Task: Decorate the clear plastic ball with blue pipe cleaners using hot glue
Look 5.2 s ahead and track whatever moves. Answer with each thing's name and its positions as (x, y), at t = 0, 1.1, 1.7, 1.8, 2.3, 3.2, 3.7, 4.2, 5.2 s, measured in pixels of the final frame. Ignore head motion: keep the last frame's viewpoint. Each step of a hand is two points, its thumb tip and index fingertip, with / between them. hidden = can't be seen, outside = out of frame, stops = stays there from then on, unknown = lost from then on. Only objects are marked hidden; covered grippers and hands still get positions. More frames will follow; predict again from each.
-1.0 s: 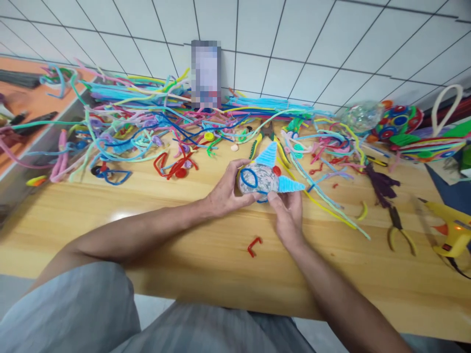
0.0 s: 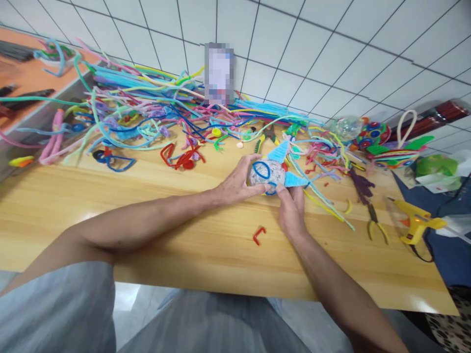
clear plastic ball with blue pipe cleaner decorations: (269, 175) (265, 172) (267, 172) (268, 173) (269, 173) (268, 174) (263, 168) stops
left hand: (270, 190)/(263, 158) (269, 182)/(256, 158) (263, 176)/(254, 158) (263, 178)/(254, 158) (267, 180)/(256, 160) (269, 190)/(257, 163) (270, 180)/(253, 160) (266, 177)/(255, 159) (270, 184)/(254, 150)
right hand: (276, 184)/(283, 170) (284, 184)/(282, 173) (273, 187)/(277, 174) (272, 186)/(277, 174) (274, 186)/(279, 175) (295, 182)/(285, 171) (284, 179)/(280, 173) (285, 180)/(281, 171) (278, 180)/(281, 173)

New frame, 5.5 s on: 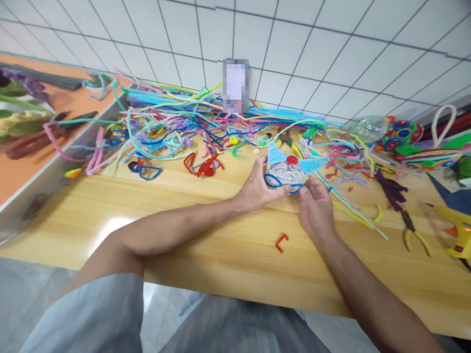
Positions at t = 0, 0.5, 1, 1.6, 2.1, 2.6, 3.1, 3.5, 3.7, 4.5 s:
left hand: (292, 190)/(273, 154) (296, 189)/(276, 151) (290, 188)/(274, 158) (281, 181)/(267, 164) (283, 182)/(268, 163) (287, 184)/(270, 163) (290, 191)/(270, 165) (289, 189)/(272, 163) (294, 191)/(272, 161) (260, 144)/(251, 164)
right hand: (298, 187)/(303, 178) (298, 186)/(304, 179) (297, 186)/(302, 178) (286, 189)/(294, 178) (287, 191)/(297, 177) (291, 188)/(290, 180) (291, 188)/(291, 180) (291, 189)/(291, 181) (290, 188)/(290, 180) (292, 188)/(294, 180)

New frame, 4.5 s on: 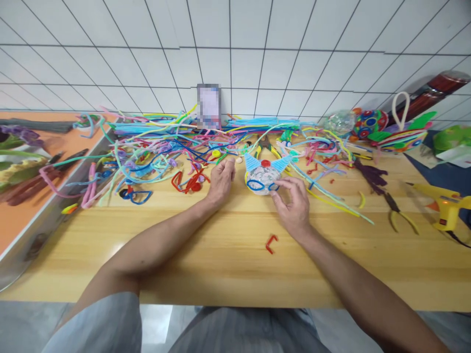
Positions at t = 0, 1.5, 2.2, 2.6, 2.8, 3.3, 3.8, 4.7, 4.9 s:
left hand: (236, 155)/(233, 173) (265, 193)/(253, 163) (258, 186)/(255, 175) (260, 190)/(257, 175) (262, 192)/(258, 174) (268, 197)/(254, 172) (266, 197)/(255, 173) (262, 192)/(251, 171) (261, 192)/(251, 172)

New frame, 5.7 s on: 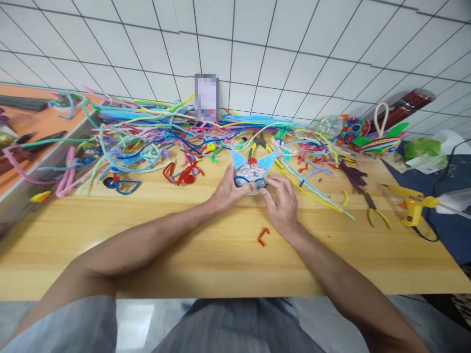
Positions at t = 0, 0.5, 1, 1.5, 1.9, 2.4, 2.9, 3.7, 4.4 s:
left hand: (256, 184)/(246, 168) (257, 186)/(246, 168) (260, 190)/(246, 169) (256, 186)/(248, 168) (258, 184)/(248, 167) (256, 184)/(246, 169) (254, 182)/(244, 168) (243, 178)/(239, 161) (248, 177)/(243, 162)
right hand: (262, 188)/(262, 178) (263, 188)/(257, 181) (263, 188)/(257, 181) (262, 189)/(256, 181) (262, 189)/(256, 182) (261, 191)/(255, 179) (259, 193)/(256, 179) (269, 178)/(263, 175) (260, 180)/(260, 176)

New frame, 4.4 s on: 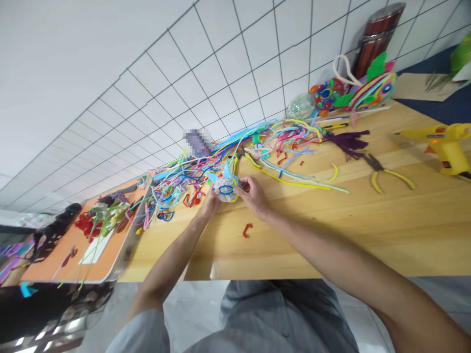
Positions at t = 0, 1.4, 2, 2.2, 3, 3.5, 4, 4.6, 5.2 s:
clear plastic ball with blue pipe cleaner decorations: (226, 187) (236, 177) (238, 173) (236, 173) (236, 177) (235, 176) (238, 178) (234, 176) (232, 175)
left hand: (219, 188)/(224, 177) (243, 187)/(210, 166) (241, 187)/(213, 164) (230, 182)/(223, 164) (228, 183)/(233, 171) (229, 184)/(232, 169) (232, 188)/(233, 169) (230, 184)/(230, 170) (227, 180)/(226, 169)
right hand: (232, 187)/(238, 183) (244, 181)/(249, 172) (246, 184)/(251, 174) (246, 180)/(252, 174) (239, 183)/(248, 173) (241, 181)/(248, 173) (241, 181)/(249, 175) (245, 178)/(252, 173) (247, 179)/(254, 187)

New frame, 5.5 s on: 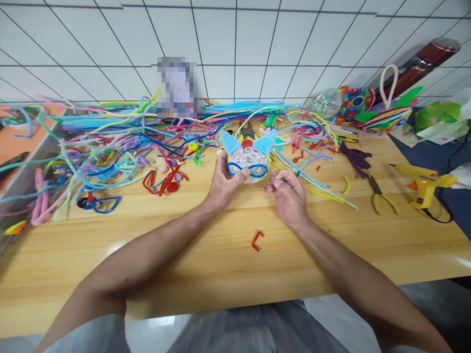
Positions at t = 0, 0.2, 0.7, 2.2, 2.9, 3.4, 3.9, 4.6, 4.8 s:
yellow hot glue gun: (425, 182) (425, 182) (425, 182) (425, 182) (425, 182) (425, 182) (402, 179) (375, 176) (370, 177)
left hand: (248, 169)/(236, 151) (247, 169)/(237, 150) (248, 170)/(236, 149) (251, 171)/(237, 152) (252, 173)/(239, 153) (251, 174)/(239, 154) (251, 175)/(238, 153) stops
right hand: (273, 181)/(277, 184) (275, 182)/(275, 186) (276, 174)/(276, 178) (353, 163)/(353, 163) (360, 165)/(360, 169) (387, 181)/(392, 188) unknown

